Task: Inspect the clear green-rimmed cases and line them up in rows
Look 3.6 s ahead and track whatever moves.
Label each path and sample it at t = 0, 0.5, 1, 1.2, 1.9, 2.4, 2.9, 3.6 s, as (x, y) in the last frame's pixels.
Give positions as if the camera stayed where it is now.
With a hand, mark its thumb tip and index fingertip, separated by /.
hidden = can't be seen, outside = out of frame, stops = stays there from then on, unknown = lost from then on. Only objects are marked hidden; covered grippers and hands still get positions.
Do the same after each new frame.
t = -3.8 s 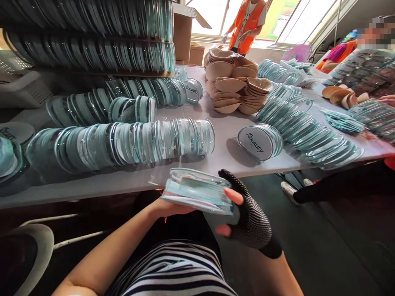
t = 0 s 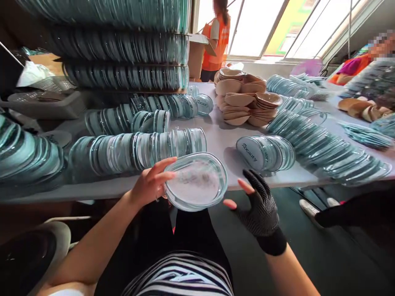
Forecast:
clear green-rimmed oval case: (196, 182) (251, 154) (258, 153) stops
clear green-rimmed oval case: (196, 143) (196, 143) (199, 143) (207, 140) (201, 198) (232, 157) (239, 158) (239, 158)
clear green-rimmed oval case: hidden hidden hidden (181, 147) (181, 147) (181, 147) (182, 146) (189, 158)
left hand: (176, 182)/(179, 175) (197, 192)/(200, 177) (188, 147)/(190, 135) (188, 148)/(190, 136) (183, 187)/(188, 179) (197, 188)/(200, 173) (174, 145)/(177, 134) (185, 173)/(179, 156)
right hand: (221, 200)/(228, 181) (250, 163)/(257, 150) (203, 147)/(208, 134) (219, 146)/(221, 138) (222, 178)/(221, 166) (232, 165)/(231, 151) (184, 152)/(190, 136) (215, 157)/(221, 158)

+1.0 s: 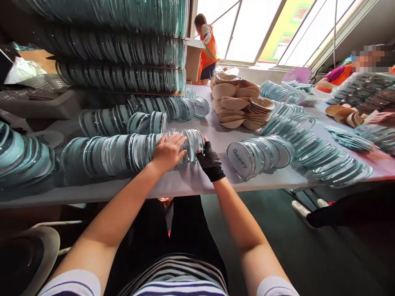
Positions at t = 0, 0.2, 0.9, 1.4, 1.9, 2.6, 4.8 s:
clear green-rimmed oval case: (196, 145) (204, 142) (198, 200) (228, 159) (235, 161) stops
clear green-rimmed oval case: hidden (178, 149) (178, 149) (178, 149) (179, 147) (185, 160) (208, 212)
left hand: (185, 149)/(187, 137) (184, 150)/(187, 138) (180, 189)/(184, 181) (193, 190)/(196, 175) (171, 146)/(174, 136) (181, 175)/(176, 158) (186, 213)/(190, 196)
right hand: (200, 149)/(205, 136) (215, 148)/(217, 140) (218, 180)/(218, 168) (228, 167)/(227, 153) (181, 154)/(187, 137) (212, 159)/(218, 160) unknown

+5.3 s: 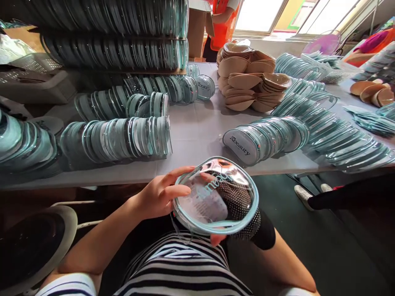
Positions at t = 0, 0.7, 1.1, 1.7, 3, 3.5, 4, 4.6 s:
clear green-rimmed oval case: (215, 196) (191, 185) (194, 189) (232, 148) stops
clear green-rimmed oval case: (162, 136) (162, 136) (162, 136) (162, 136) (172, 151) (175, 150) (176, 144) (180, 147)
left hand: (186, 201)/(189, 195) (170, 191)/(167, 190) (172, 196)/(170, 183) (180, 174)/(183, 157) (172, 166)/(158, 146) unknown

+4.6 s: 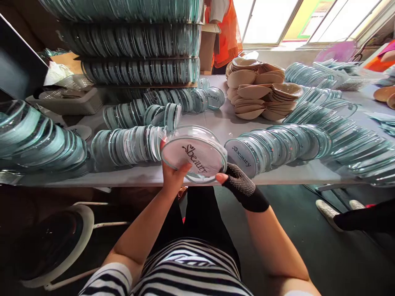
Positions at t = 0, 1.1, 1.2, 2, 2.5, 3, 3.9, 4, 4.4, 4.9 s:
clear green-rimmed oval case: (320, 141) (320, 141) (320, 141) (325, 138) (320, 140) (277, 144) stops
clear green-rimmed oval case: (304, 141) (304, 141) (304, 141) (307, 141) (303, 138) (267, 141) stops
clear green-rimmed oval case: (286, 146) (286, 146) (286, 146) (286, 145) (285, 136) (252, 139) stops
clear green-rimmed oval case: (267, 150) (267, 150) (267, 150) (263, 151) (267, 136) (234, 138) stops
clear green-rimmed oval case: (244, 156) (244, 156) (244, 156) (246, 156) (248, 138) (228, 138) stops
clear green-rimmed oval case: (194, 154) (199, 171) (202, 180) (223, 155) (227, 142) (217, 138) stops
clear green-rimmed oval case: hidden (160, 144) (160, 144) (160, 144) (160, 144) (160, 144) (168, 156) (166, 157) (181, 215) (178, 177)
left hand: (189, 163)/(166, 139) (183, 181)/(186, 155) (185, 177)/(191, 155) (237, 182)/(250, 156) (239, 158)/(246, 144) (146, 133)/(145, 127) (139, 164)/(147, 143) (137, 165)/(142, 143) (131, 200)/(136, 168) (156, 179)/(160, 166)
right hand: (220, 171)/(206, 163) (214, 193)/(213, 180) (210, 197)/(208, 183) (327, 135)/(314, 145) unknown

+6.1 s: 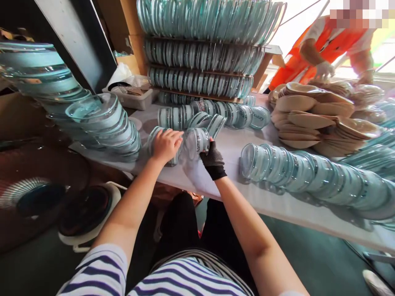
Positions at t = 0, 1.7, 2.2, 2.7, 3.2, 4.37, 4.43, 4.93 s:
clear green-rimmed oval case: (196, 143) (245, 220) (234, 200) (235, 159) (249, 158) stops
clear green-rimmed oval case: hidden (178, 148) (178, 148) (178, 148) (178, 148) (214, 165) (216, 168) (221, 166)
left hand: (180, 139)/(183, 134) (208, 205)/(216, 193) unknown
right hand: (203, 152)/(209, 138) (242, 248)/(226, 240) (235, 240)/(218, 205) (219, 173)/(224, 154) (215, 171)/(215, 156) (252, 173)/(251, 177) (251, 175)/(250, 176) (248, 182)/(248, 172)

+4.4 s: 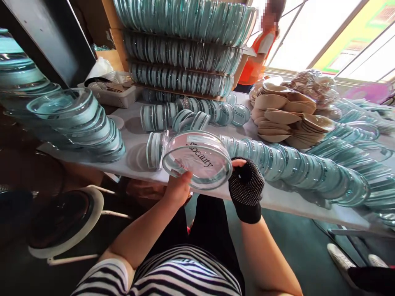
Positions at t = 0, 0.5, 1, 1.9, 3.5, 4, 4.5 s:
clear green-rimmed oval case: (197, 160) (202, 158) (200, 161) (213, 178) (199, 196) (200, 186) (199, 142)
left hand: (190, 169)/(187, 154) (201, 171)/(192, 159) (198, 171)/(190, 161) (197, 176)/(200, 162) unknown
right hand: (229, 164)/(227, 166) (227, 171)/(227, 163) (228, 173)/(221, 160) (250, 170)/(210, 161) (216, 242)/(206, 210) (208, 227)/(195, 197) (190, 162)/(189, 147)

